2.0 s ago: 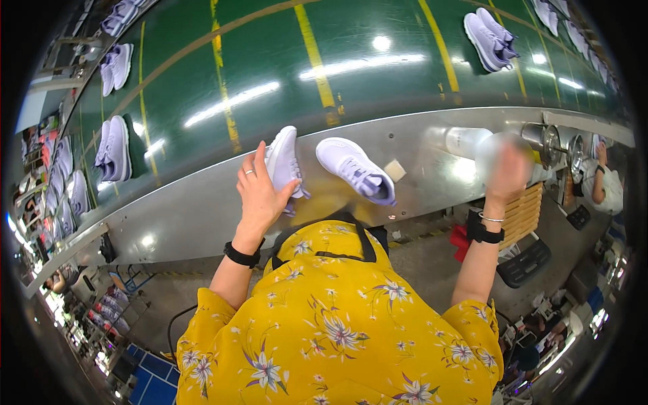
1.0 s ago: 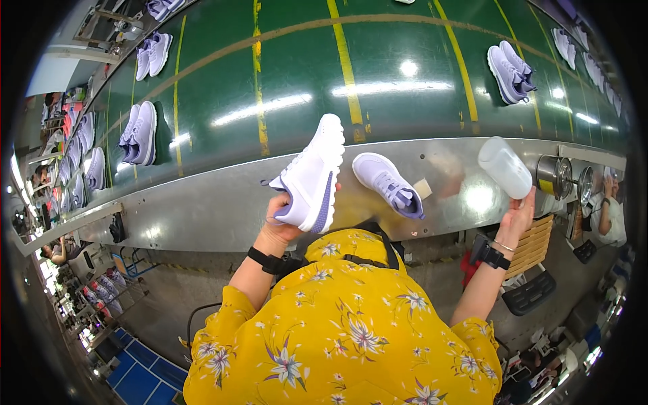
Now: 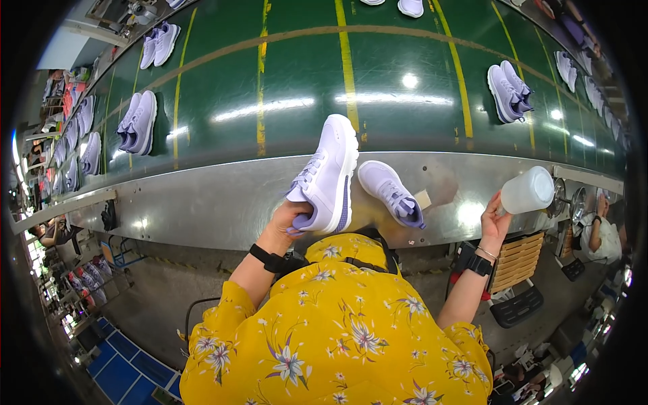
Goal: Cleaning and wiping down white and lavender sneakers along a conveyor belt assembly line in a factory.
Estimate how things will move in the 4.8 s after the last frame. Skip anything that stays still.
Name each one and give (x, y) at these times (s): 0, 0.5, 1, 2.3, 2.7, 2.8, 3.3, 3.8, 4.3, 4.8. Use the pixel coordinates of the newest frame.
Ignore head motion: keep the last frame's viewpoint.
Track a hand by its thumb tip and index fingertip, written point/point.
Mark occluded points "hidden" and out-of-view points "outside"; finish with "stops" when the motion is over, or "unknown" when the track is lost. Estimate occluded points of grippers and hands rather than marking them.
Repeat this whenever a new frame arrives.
white and lavender sneaker: (327, 177) (340, 178) (329, 196) (322, 196) (330, 194) (326, 197) (333, 197) (324, 170) (323, 182) (333, 203)
translucent plastic bottle: (526, 191) (508, 182) (486, 187) (491, 185) stops
small white cloth: hidden hidden (511, 200) (333, 180) (356, 183) (341, 182) (356, 185) (378, 191) (378, 192) (371, 179)
left hand: (312, 207)/(320, 184) (323, 200)/(316, 161) (297, 194)/(319, 183) (305, 197)/(305, 188) (308, 197)/(307, 190) (308, 197)/(306, 190) (309, 198)/(309, 191) (307, 189)/(305, 170) (307, 188)/(332, 189) (319, 207)/(336, 210)
right hand: (511, 202)/(503, 192) (524, 205)/(520, 197) (502, 190)/(516, 190) (341, 187)/(338, 183) (359, 189)/(356, 185) (346, 191)/(344, 187) (360, 192)/(360, 189) (383, 194)/(383, 189) (381, 196)/(380, 186) (373, 183)/(375, 170)

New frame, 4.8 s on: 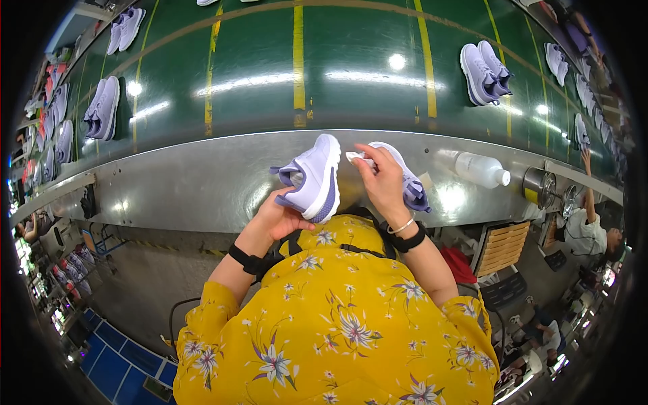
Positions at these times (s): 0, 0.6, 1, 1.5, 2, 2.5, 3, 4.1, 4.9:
white and lavender sneaker: (313, 180) (313, 192) (317, 194) (324, 188) (322, 174) (342, 153) (347, 160) (190, 80) (189, 82)
white and lavender sneaker: (404, 177) (404, 177) (404, 177) (404, 177) (404, 177) (378, 167) (379, 171) (224, 67) (214, 68)
white and lavender sneaker: (476, 75) (476, 75) (476, 75) (476, 75) (476, 75) (476, 75) (476, 75) (476, 75) (462, 65)
small white cloth: (354, 156) hidden hidden hidden hidden hidden (402, 170) (400, 163) (439, 204)
left hand: (298, 185)/(316, 189) (299, 205)/(310, 197) (301, 210)/(310, 191) (308, 203)/(311, 181) (314, 193)/(306, 168) (350, 182)/(326, 154) (359, 209)/(376, 196) (216, 114)/(208, 92) (468, 100)/(477, 78)
right hand: (356, 161)/(359, 146) (332, 162)/(333, 161) (336, 166)/(337, 165) (344, 171)/(345, 169) (455, 154)/(456, 146) (398, 156)/(392, 152) (407, 163)/(400, 160) (403, 155)/(398, 153) (442, 199)/(438, 196)

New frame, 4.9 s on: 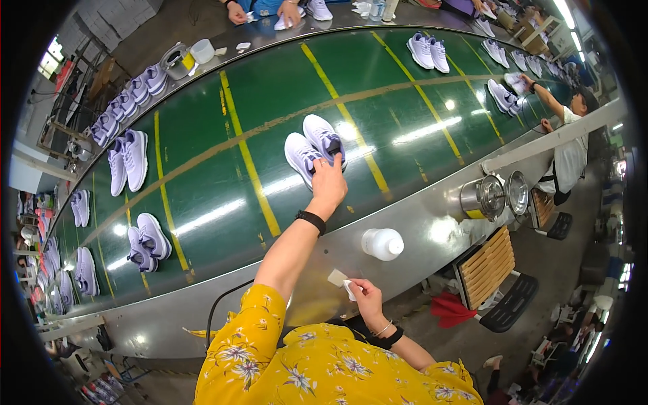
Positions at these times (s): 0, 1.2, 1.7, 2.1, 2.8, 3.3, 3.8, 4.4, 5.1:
white and lavender sneaker: (303, 160) (266, 281) (269, 274) (264, 276) (255, 301) (261, 303) (265, 302) (267, 306) (261, 305)
white and lavender sneaker: (324, 140) (301, 277) stops
translucent plastic bottle: (382, 244) (382, 244) (383, 237) (391, 235) (400, 229) (432, 211) (391, 240) (375, 247) (375, 247)
small white cloth: (350, 290) (404, 236) (397, 230) (405, 229) (436, 228) (429, 229) (421, 230) (415, 247) (259, 271)
left hand: (339, 179)/(337, 153) (280, 315)/(278, 304) (281, 288)/(266, 256) (259, 288)/(246, 256) (251, 320)/(238, 271) (264, 316)/(249, 277) (268, 311)/(253, 280) (266, 310)/(256, 287) (266, 309)/(254, 288)
right hand: (350, 284)/(348, 282) (408, 239)/(411, 233) (400, 234)/(402, 229) (407, 233)/(409, 227) (419, 224)/(433, 216) (436, 227)/(428, 223) (412, 228)/(423, 219) (427, 239)/(414, 238) (262, 274)/(266, 270)

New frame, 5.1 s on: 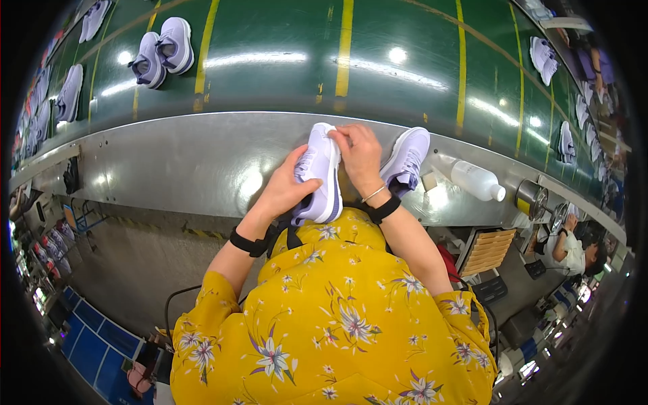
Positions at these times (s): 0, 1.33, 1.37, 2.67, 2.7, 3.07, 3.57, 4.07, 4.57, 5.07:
white and lavender sneaker: (319, 175) (326, 175) (326, 175) (313, 169) (312, 170) (314, 170) (318, 170) (322, 168) (332, 151) (329, 153)
white and lavender sneaker: (406, 161) (406, 161) (406, 161) (406, 161) (406, 161) (406, 161) (406, 161) (406, 161) (406, 161) (431, 169)
small white cloth: (330, 131) (340, 141) (343, 148) (328, 141) (333, 141) (327, 144) (340, 140) (339, 141) (448, 128) (451, 173)
left hand: (317, 183)/(307, 148) (330, 189)/(313, 150) (331, 190)/(314, 151) (339, 187)/(351, 174) (340, 187)/(352, 175) (343, 188)/(354, 176) (346, 187)/(358, 176) (345, 185)/(357, 175) (335, 174)/(348, 159) (404, 181)/(413, 153)
right hand: (333, 136)/(340, 132) (342, 142)/(342, 141) (345, 149)/(344, 149) (338, 146)/(335, 143) (342, 145)/(340, 142) (340, 149)/(334, 148) (352, 143)/(349, 140) (349, 144)/(347, 141) (448, 131)/(446, 128) (456, 170)/(451, 162)

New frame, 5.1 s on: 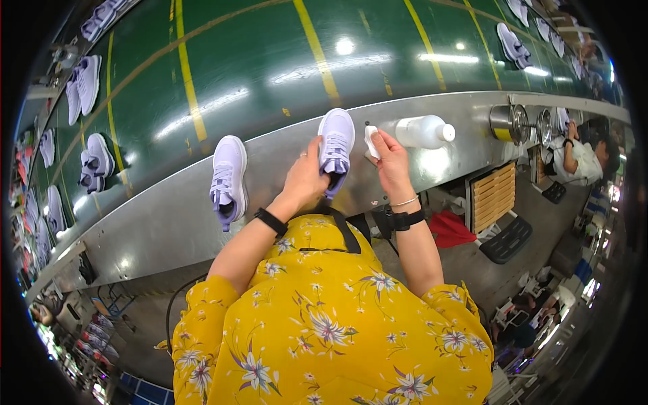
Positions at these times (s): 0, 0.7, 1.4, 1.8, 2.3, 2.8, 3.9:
white and lavender sneaker: (335, 149) (312, 163) (316, 162) (308, 159) (312, 157) stops
small white cloth: (372, 141) (334, 136) (341, 129) (336, 133) (326, 126) (336, 130) (340, 131)
left hand: (323, 173)/(319, 141) (304, 175)/(300, 145) (294, 184)/(302, 145) (303, 174)/(298, 135) (317, 176)/(312, 140) (317, 176)/(314, 138) (319, 176)/(317, 138)
right hand: (374, 134)/(369, 129) (330, 141)/(329, 134) (340, 127)/(340, 124) (335, 129)/(335, 125) (321, 126)/(320, 121) (325, 129)/(327, 126) (330, 133)/(332, 133)

